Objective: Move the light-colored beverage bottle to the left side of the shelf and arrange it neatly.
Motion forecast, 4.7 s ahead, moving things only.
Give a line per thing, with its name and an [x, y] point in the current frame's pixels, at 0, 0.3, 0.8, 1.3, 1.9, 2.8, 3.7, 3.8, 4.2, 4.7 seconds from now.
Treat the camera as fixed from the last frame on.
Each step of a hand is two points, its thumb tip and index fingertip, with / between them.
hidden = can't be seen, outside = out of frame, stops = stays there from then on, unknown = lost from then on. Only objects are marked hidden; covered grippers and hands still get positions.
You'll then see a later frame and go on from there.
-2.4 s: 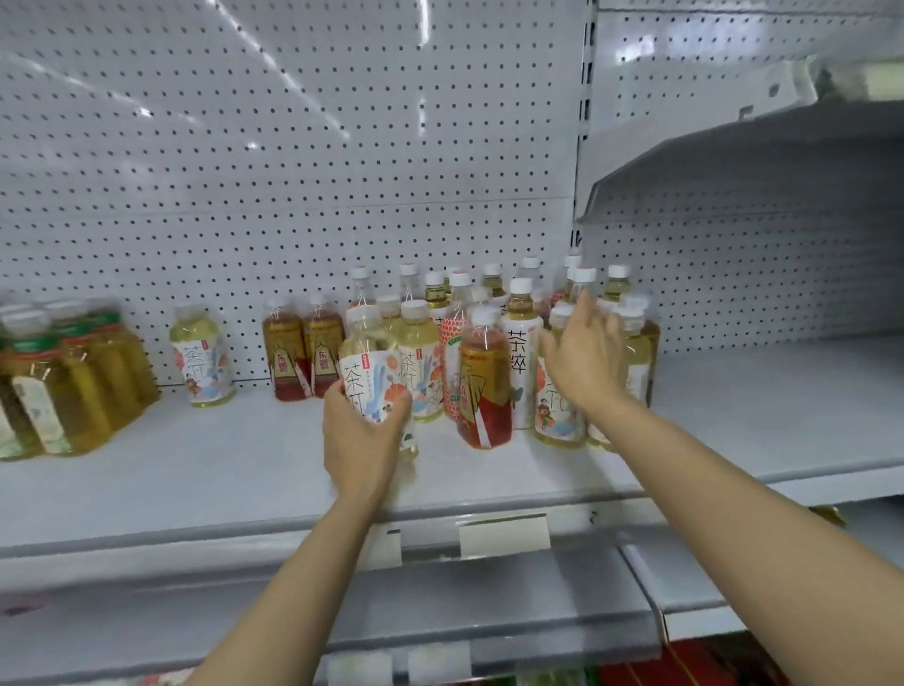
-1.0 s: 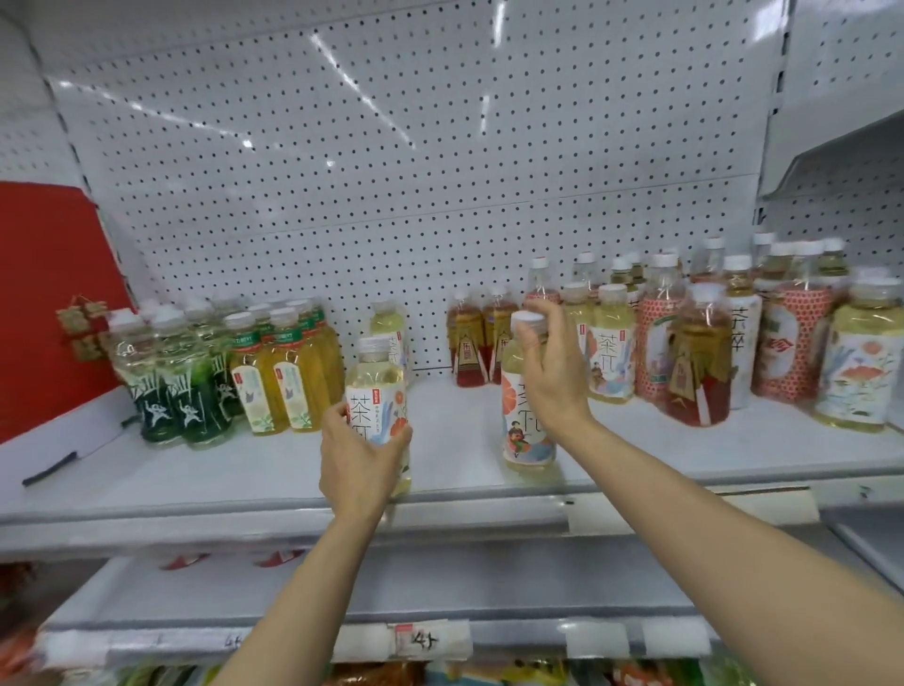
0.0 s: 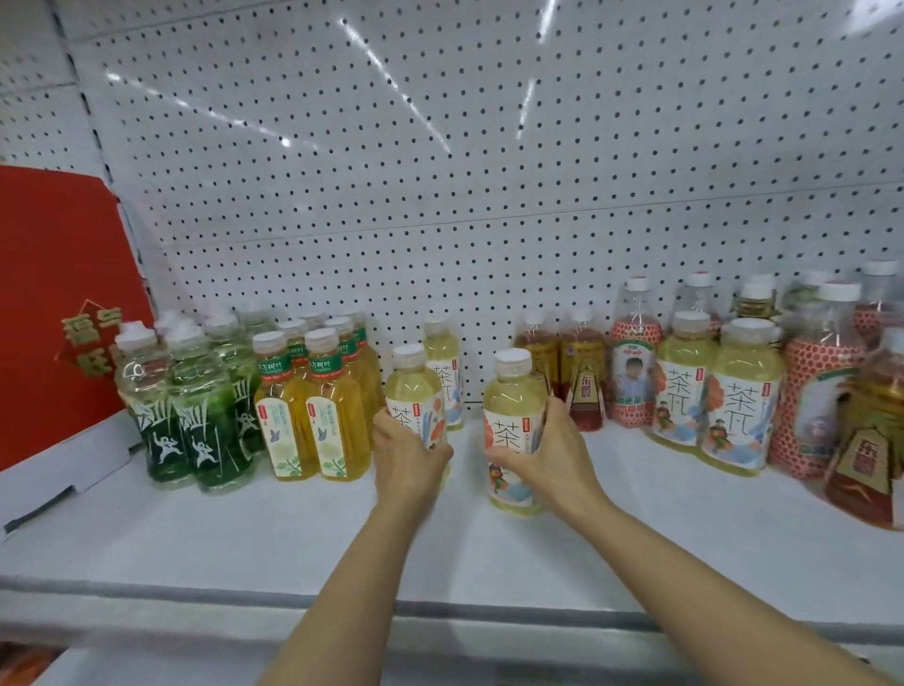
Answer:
pale yellow tea bottle: [415, 410] [419, 390] [421, 385] [427, 362] stops
pale yellow tea bottle: [516, 431] [489, 393] [477, 378] stops
pale yellow tea bottle: [684, 382] [684, 382] [684, 382] [684, 382] [684, 382] [678, 385] [592, 442] [558, 445] [448, 439] [421, 433]
pale yellow tea bottle: [742, 396] [742, 396] [742, 396] [742, 396] [742, 396] [736, 401] [666, 441] [632, 446] [533, 436] [513, 424]
left hand: [446, 445]/[393, 415] [449, 426]/[396, 396] [452, 422]/[402, 389] [485, 382]/[439, 346] [696, 410]/[644, 378] [714, 321]/[668, 337] [593, 355]/[569, 366] [561, 355]/[535, 367] [455, 355]/[431, 358] [453, 457]/[395, 420]
right hand: [482, 452]/[529, 403] [465, 407]/[499, 387] [465, 387]/[487, 385] [546, 402]/[558, 389] [793, 462]/[801, 427] [739, 339]/[782, 306] [676, 369]/[677, 337] [638, 373]/[636, 343] [528, 366]/[529, 340] [490, 439]/[517, 395]

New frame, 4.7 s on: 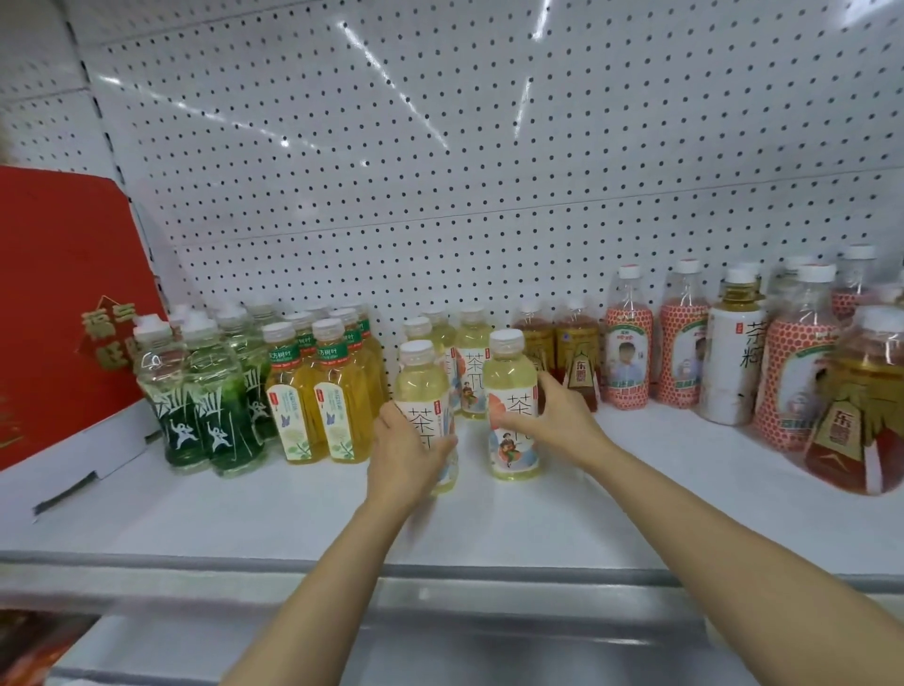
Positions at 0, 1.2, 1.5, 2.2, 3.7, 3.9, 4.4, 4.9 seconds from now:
pale yellow tea bottle: [424, 414] [416, 396] stops
pale yellow tea bottle: [511, 405] [481, 373] stops
pale yellow tea bottle: outside outside outside outside outside [878, 447] [696, 466] [507, 439]
brown bottle with gold and red label: hidden hidden hidden hidden outside outside outside [702, 418]
left hand: [455, 436]/[399, 403] [516, 405]/[481, 364] [704, 431]/[656, 387] outside outside outside/[866, 454] [777, 507]/[666, 463] [562, 457]/[474, 443]
right hand: [489, 417]/[514, 378] [595, 417]/[609, 400] [801, 460]/[805, 434] outside outside outside outside [672, 453]/[701, 391]

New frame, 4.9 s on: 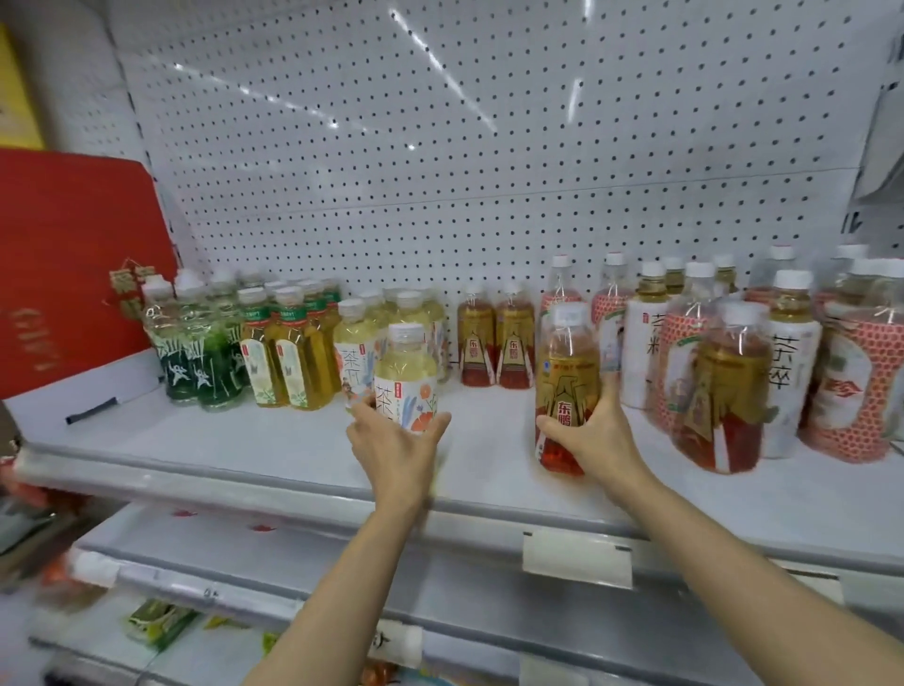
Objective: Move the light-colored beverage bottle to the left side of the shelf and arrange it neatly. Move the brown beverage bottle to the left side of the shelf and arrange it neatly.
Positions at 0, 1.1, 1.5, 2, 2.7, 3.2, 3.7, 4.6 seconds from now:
pale yellow tea bottle: [407, 393] [401, 364] [399, 362] stops
brown bottle with gold and red label: [568, 389] [473, 351] [471, 348] stops
brown bottle with gold and red label: [726, 389] [726, 389] [726, 389] [726, 389] [730, 384] [690, 397] [668, 393] [652, 398]
brown bottle with gold and red label: hidden hidden hidden hidden hidden hidden [823, 346] [844, 152]
left hand: [446, 412]/[376, 393] [419, 398]/[381, 389] [412, 400]/[384, 402] [539, 381]/[506, 372] [764, 407]/[692, 374] [741, 411]/[659, 371] [708, 411]/[643, 377] [692, 404]/[632, 373]
right hand: [535, 416]/[579, 367] [453, 372]/[493, 354] [457, 371]/[491, 359] [590, 401]/[611, 373] [841, 468]/[855, 436] [836, 282]/[833, 237] [810, 320]/[794, 298] outside

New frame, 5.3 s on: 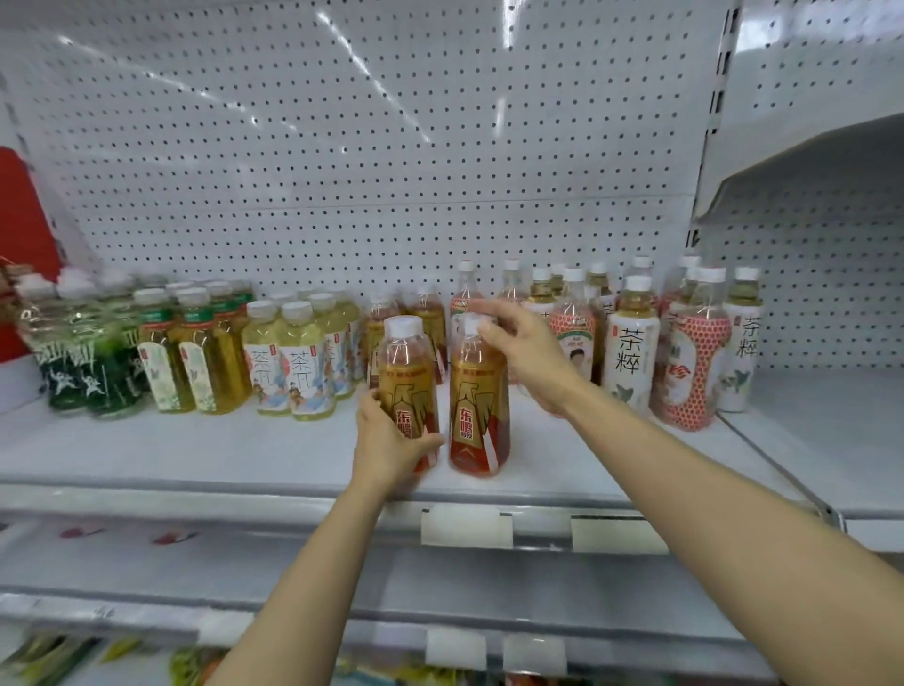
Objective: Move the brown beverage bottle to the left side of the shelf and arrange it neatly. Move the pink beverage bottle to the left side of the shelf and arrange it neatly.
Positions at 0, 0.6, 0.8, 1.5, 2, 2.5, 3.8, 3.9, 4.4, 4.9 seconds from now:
brown bottle with gold and red label: [407, 396] [391, 382] [380, 376] [372, 357] stops
brown bottle with gold and red label: [479, 396] [479, 394] [459, 378] [435, 352] [430, 350] [424, 340] stops
brown bottle with gold and red label: hidden hidden hidden hidden hidden hidden [595, 329] [596, 326] [580, 156] [506, 285]
left hand: [445, 436]/[387, 391] [425, 421]/[375, 388] [411, 413]/[361, 385] [399, 395]/[350, 367] [397, 389]/[343, 361] [504, 363]/[464, 325] [595, 300]/[580, 282] [599, 298]/[579, 277] [589, 66]/[578, 58] [517, 180]/[514, 186]
right hand: [483, 323]/[468, 304] [441, 420]/[490, 388] [429, 400]/[471, 373] [414, 369]/[439, 354] [429, 375]/[454, 363] [549, 387]/[562, 363] [629, 348]/[659, 301] stops

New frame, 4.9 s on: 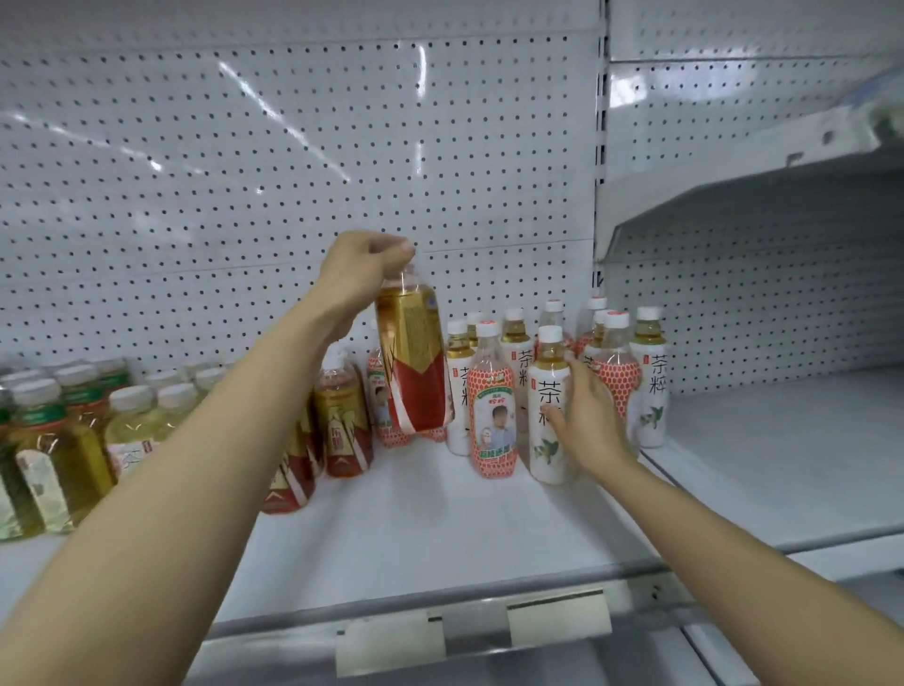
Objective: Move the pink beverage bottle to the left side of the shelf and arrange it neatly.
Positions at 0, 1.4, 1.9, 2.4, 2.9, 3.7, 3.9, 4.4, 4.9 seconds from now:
brown bottle with gold and red label: [412, 351] [335, 431] [334, 426] [331, 438] stops
pink patterned bottle: [492, 402] [492, 402] [492, 402] [492, 402] [480, 400] [400, 431] stops
white-label tea bottle: [459, 389] [459, 389] [459, 389] [459, 389] [459, 389] [463, 388] [469, 386] [490, 380] [493, 382]
left hand: [410, 242]/[411, 246] [366, 459]/[312, 448] [367, 448]/[306, 450] [446, 409]/[396, 389] [506, 404]/[458, 387] [430, 437]/[380, 415] [430, 437]/[380, 416] [432, 435]/[378, 408] [441, 445]/[371, 423]
right hand: [545, 405]/[570, 354] [533, 431]/[566, 409] [532, 444]/[560, 416] [533, 440]/[562, 415] [540, 422]/[561, 375] [444, 393]/[488, 362] [451, 391]/[495, 360] [472, 400]/[521, 357] [601, 413]/[631, 380]

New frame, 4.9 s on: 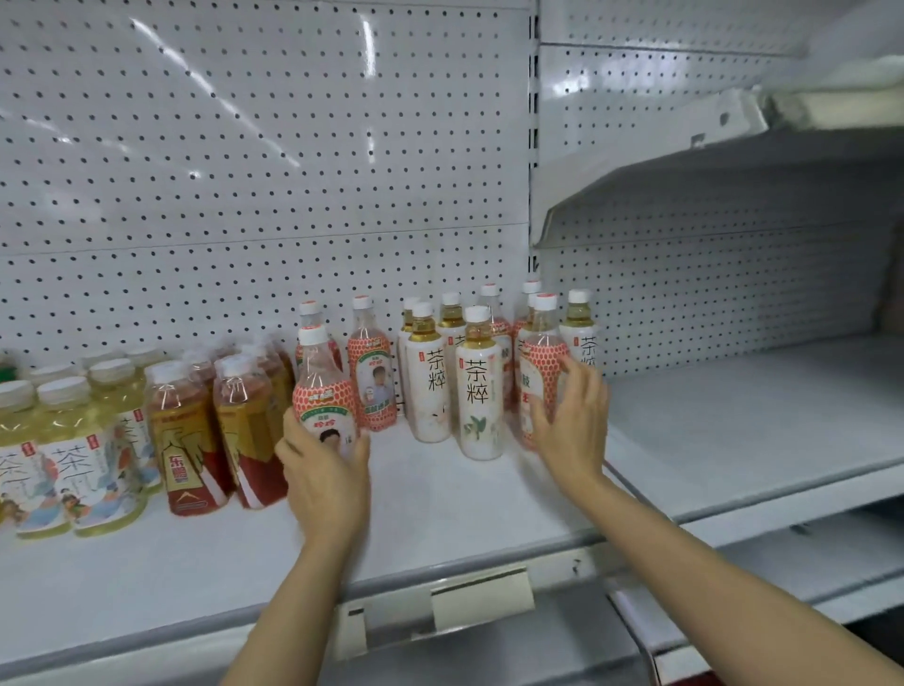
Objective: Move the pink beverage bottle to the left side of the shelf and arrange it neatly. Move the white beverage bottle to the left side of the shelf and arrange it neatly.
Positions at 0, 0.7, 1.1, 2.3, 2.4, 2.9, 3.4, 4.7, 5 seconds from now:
pink patterned bottle: [325, 414] [323, 424] [323, 427] [320, 389] stops
pink patterned bottle: [544, 373] [538, 397] [445, 414] [375, 378] stops
white-label tea bottle: [527, 345] [527, 345] [527, 345] [527, 345] [527, 345] [527, 345] [527, 345] [550, 383] [471, 401]
white-label tea bottle: [581, 344] [581, 344] [581, 344] [581, 344] [581, 344] [581, 344] [581, 344] [611, 381] [567, 400]
left hand: [370, 434]/[294, 414] [364, 449]/[316, 431] [366, 450]/[315, 430] [346, 423]/[304, 418] [348, 421]/[306, 420] [374, 415]/[308, 421] [536, 362]/[519, 326] [579, 386]/[528, 363] [502, 402]/[455, 385]
right hand: [531, 395]/[559, 362] [507, 431]/[557, 408] [409, 453]/[474, 422] [354, 425]/[399, 412] [353, 424]/[399, 413] [408, 431]/[427, 413] [562, 398]/[573, 382] [588, 385]/[628, 371] [541, 403]/[584, 380]

